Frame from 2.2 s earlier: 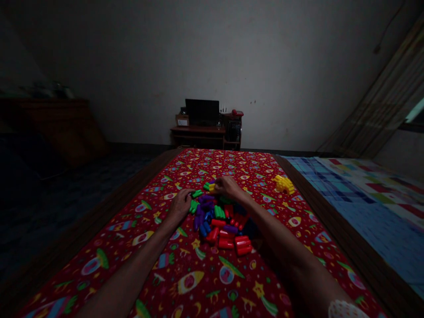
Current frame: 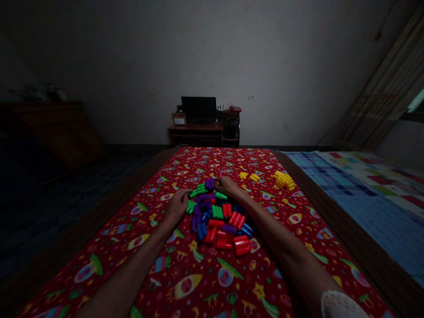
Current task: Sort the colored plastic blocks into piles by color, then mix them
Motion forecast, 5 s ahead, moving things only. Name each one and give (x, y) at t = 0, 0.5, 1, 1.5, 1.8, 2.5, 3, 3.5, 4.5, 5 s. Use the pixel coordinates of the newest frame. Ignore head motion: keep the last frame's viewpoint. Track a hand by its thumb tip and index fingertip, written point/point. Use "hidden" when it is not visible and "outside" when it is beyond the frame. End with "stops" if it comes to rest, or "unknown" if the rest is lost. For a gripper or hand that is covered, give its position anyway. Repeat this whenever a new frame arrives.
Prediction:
yellow plastic block: hidden hidden (217, 190) (217, 190) (217, 190) (217, 190) (217, 190) (217, 190) (267, 165) (280, 176)
right hand: (216, 187)/(214, 186) (243, 173)/(243, 172) (229, 176)/(227, 170) (238, 178)/(240, 170) (244, 177)/(245, 170) (269, 176)/(270, 175) (265, 181)/(266, 176) (224, 183)/(224, 185) (271, 163)/(268, 160) (288, 166)/(284, 165)

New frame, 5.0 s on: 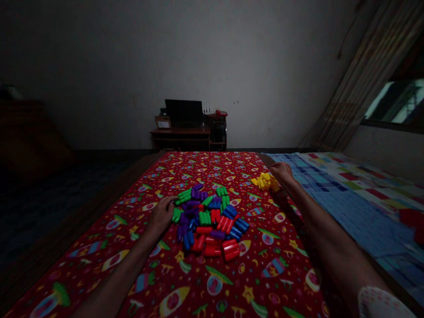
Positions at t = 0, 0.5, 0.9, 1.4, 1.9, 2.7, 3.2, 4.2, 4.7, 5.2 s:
green plastic block: (221, 191) (221, 191) (214, 192) (231, 183) stops
green plastic block: (225, 201) (225, 201) (225, 201) (225, 201) (213, 203) (226, 185) (232, 188) (232, 184) hidden hidden
green plastic block: hidden hidden hidden hidden hidden (218, 197) (218, 197) (218, 194) (221, 185) (230, 180)
right hand: (272, 169)/(269, 168) (223, 199)/(219, 193) (218, 197)/(212, 188) (233, 186)/(234, 183) (213, 213)/(210, 207) (228, 185)/(226, 184) (236, 186)/(237, 187) (223, 198)/(222, 199) (225, 192)/(227, 192) (225, 184)/(227, 189)

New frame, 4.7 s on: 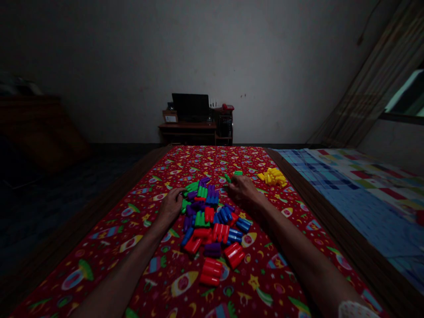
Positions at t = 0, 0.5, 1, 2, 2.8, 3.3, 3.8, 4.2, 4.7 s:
green plastic block: (228, 178) (236, 174) (243, 178) hidden hidden hidden hidden hidden hidden
green plastic block: (202, 192) (202, 192) (209, 180) (238, 177) hidden hidden hidden hidden hidden
green plastic block: (184, 205) (184, 205) (184, 205) (184, 205) (184, 205) (183, 207) (182, 209) (185, 192) (235, 169)
green plastic block: (191, 186) (191, 186) (191, 186) hidden (188, 192) (195, 186) (245, 174) hidden hidden
left hand: (180, 196)/(187, 192) (181, 195)/(187, 192) (181, 196)/(187, 192) (189, 198)/(196, 192) (190, 196)/(190, 188) (194, 191)/(192, 182) (183, 210)/(187, 202) (187, 196)/(183, 192) (188, 193)/(187, 190)
right hand: (231, 186)/(233, 186) (232, 178)/(233, 183) (212, 182)/(208, 180) (201, 192)/(193, 187) unknown

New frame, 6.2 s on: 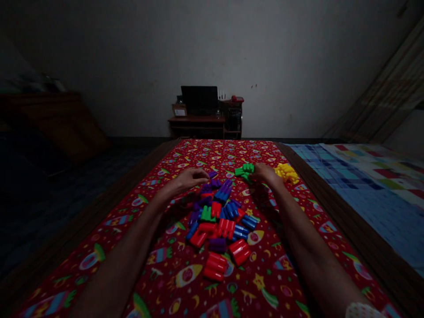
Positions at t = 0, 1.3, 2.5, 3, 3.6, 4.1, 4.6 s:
left hand: (209, 183)/(209, 183) (220, 195)/(220, 185) (204, 181)/(206, 178) (199, 175)/(201, 170) (206, 188)/(213, 185) (242, 273)/(253, 259) (210, 220)/(217, 210)
right hand: (251, 177)/(253, 177) (250, 171)/(252, 176) (260, 173)/(258, 176) (234, 167)/(236, 171) (221, 179)/(221, 184) (233, 205)/(226, 196) (241, 225)/(234, 218)

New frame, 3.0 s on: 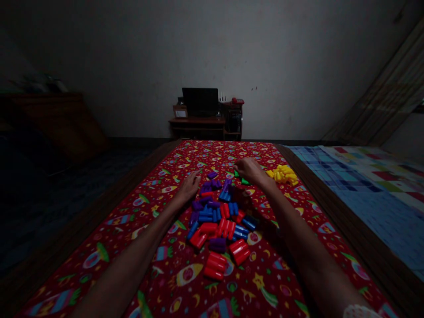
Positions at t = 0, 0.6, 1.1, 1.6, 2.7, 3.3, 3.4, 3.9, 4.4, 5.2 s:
left hand: (200, 176)/(202, 171) (207, 188)/(214, 185) (243, 272)/(253, 259) (211, 219)/(217, 210) (221, 230)/(226, 224) (214, 212)/(215, 197) (216, 214)/(216, 198) (222, 220)/(228, 210) (230, 218)/(230, 195) (219, 201)/(220, 197)
right hand: (235, 168)/(236, 172) (222, 180)/(221, 185) (233, 205)/(227, 197) (241, 225)/(234, 218) (246, 214)/(241, 207) (281, 196)/(277, 188) (255, 202)/(249, 195) (279, 192)/(272, 191) (275, 189)/(269, 191) (301, 195)/(295, 190)

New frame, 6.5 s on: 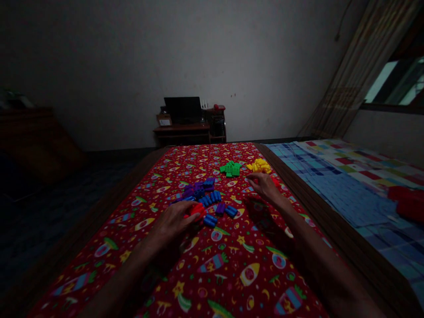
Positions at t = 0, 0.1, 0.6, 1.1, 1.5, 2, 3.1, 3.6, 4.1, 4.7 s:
left hand: (199, 212)/(199, 208) (204, 211)/(204, 204) (196, 212)/(197, 207) (197, 203)/(196, 196) (207, 212)/(207, 202) (181, 218)/(180, 216) (204, 213)/(206, 207) (205, 211)/(204, 204) (213, 214)/(213, 206) (173, 192)/(175, 190)
right hand: (248, 182)/(243, 181) (230, 193)/(226, 194) (257, 176)/(256, 182) (259, 174)/(256, 178) (230, 193)/(228, 196) (284, 187)/(279, 184) (238, 187)/(234, 185) (271, 177)/(269, 175) (221, 207)/(217, 211) (276, 186)/(278, 185)

